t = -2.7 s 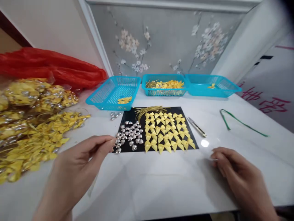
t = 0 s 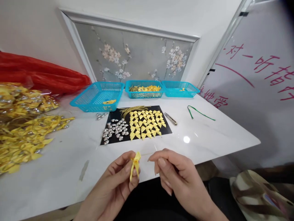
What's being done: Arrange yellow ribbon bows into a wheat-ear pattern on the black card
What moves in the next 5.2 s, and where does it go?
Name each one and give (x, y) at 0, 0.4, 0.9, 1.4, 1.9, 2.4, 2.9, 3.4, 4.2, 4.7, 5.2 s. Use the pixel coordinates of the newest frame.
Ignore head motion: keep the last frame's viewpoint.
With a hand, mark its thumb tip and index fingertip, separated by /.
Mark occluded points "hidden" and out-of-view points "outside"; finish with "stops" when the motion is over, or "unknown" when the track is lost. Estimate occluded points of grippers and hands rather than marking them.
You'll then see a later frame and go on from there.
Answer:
yellow ribbon bow: (136, 164) (121, 169) (128, 171) (138, 174) (139, 176) (141, 176) (142, 176) (143, 178) (139, 163) (120, 155) (127, 160)
needle with thin thread: (147, 154) (131, 172) (134, 166) hidden hidden hidden hidden hidden hidden (208, 158) hidden
left hand: (135, 166)/(131, 154) (126, 172)/(124, 158) (129, 168)/(125, 161) (134, 168)/(132, 169) (135, 168)/(135, 170) (133, 171)/(134, 170) (135, 171)/(137, 172) (136, 175)/(137, 175) (136, 167)/(137, 165) (116, 155)/(116, 155) (122, 159)/(123, 158)
right hand: (159, 162)/(150, 165) (144, 171)/(132, 176) (152, 169)/(133, 172) (152, 171)/(136, 174) (152, 171)/(138, 175) (147, 176)/(138, 181) (149, 173)/(137, 179) (150, 171)/(137, 178) (138, 170)/(130, 178) (232, 154)/(233, 154) unknown

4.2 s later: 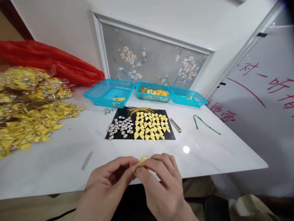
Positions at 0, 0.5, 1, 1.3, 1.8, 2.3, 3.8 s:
yellow ribbon bow: (143, 161) (124, 150) (130, 156) (140, 160) (138, 159) (137, 160) (141, 156)
silver bead: (125, 136) (125, 136) (125, 136) (125, 136) hidden hidden (143, 168)
needle with thin thread: hidden (214, 169) hidden hidden hidden hidden (146, 166)
left hand: (140, 164)/(140, 163) (121, 149)/(121, 149) (126, 154)/(127, 154) (136, 159)/(138, 160) (128, 133)/(129, 131) (128, 134)/(128, 137) (140, 169)/(145, 166)
right hand: (143, 167)/(135, 173) (241, 169)/(242, 169) unknown

